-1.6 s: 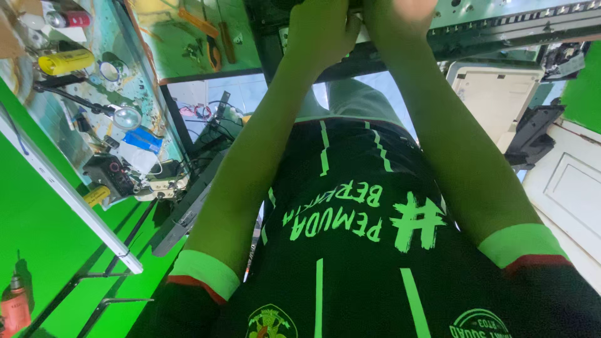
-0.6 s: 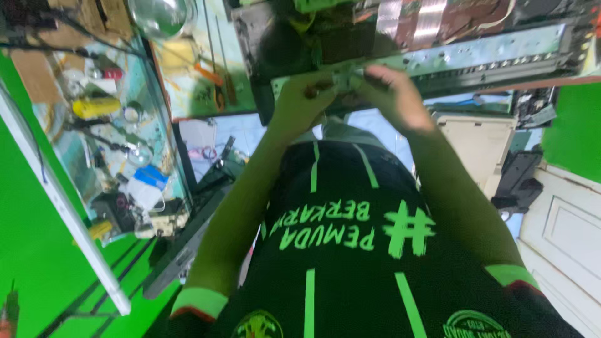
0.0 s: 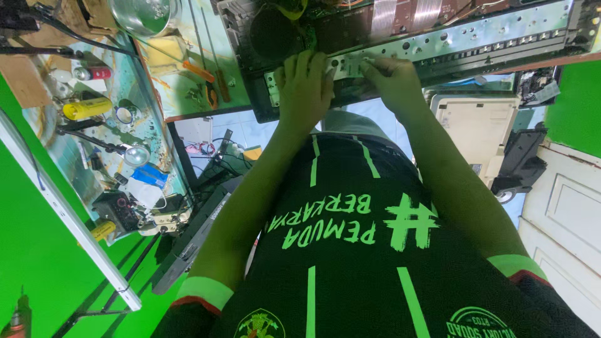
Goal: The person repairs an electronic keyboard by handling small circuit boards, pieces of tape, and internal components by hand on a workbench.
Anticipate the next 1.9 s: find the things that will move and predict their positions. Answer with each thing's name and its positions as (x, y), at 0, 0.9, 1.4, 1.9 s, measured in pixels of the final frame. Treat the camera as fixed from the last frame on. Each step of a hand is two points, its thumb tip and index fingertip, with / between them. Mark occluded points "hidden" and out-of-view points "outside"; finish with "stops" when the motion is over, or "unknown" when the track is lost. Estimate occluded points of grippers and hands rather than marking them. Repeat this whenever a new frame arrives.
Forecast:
small white circuit board with metal socket: (346, 66) (357, 61) (355, 58) (356, 53)
left hand: (331, 74)/(322, 59) (353, 65)/(351, 62) (348, 63)/(347, 57) (348, 56)/(349, 48)
right hand: (365, 68)/(359, 65) (370, 70)/(366, 64) (373, 65)/(366, 60) (390, 40)/(375, 48)

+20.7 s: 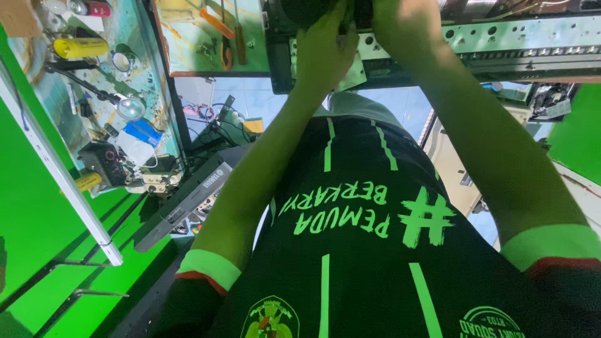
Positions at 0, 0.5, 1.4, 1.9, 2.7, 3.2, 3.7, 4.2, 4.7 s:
small white circuit board with metal socket: hidden (352, 30) (394, 37) (409, 51) (416, 63) (415, 63) (415, 56) (416, 61) (413, 61)
left hand: (355, 24)/(348, 5) (353, 35)/(364, 38) (379, 48)/(386, 42) (399, 48)/(413, 48) (405, 55)/(403, 51) (400, 59)/(409, 53) (399, 41)/(407, 50) (400, 55)/(411, 48) (396, 53)/(410, 47)
right hand: (374, 6)/(377, 5) (360, 55)/(365, 41) (402, 53)/(402, 39) (427, 66)/(419, 52) (419, 73)/(420, 62) (431, 68)/(422, 64) (435, 62)/(430, 56) (434, 66)/(429, 58) (429, 67)/(426, 58)

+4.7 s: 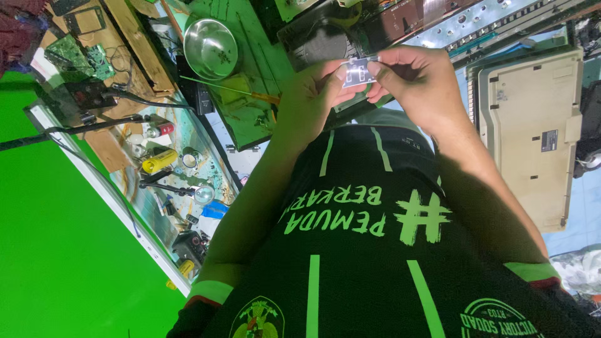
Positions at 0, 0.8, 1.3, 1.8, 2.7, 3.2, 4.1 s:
small white circuit board with metal socket: (359, 71) (358, 73) (356, 72) (352, 85) (333, 99) (328, 85) hidden
left hand: (340, 72)/(354, 62) (339, 73)/(350, 64) (339, 74)/(348, 64) (338, 88)/(342, 83) (327, 105)/(329, 99) (321, 98)/(323, 93) (315, 100)/(304, 76)
right hand: (372, 69)/(368, 64) (369, 72)/(364, 68) (369, 71)/(363, 66) (358, 86)/(355, 81) (339, 94)/(336, 89) (333, 89)/(330, 79) (325, 60)/(327, 39)

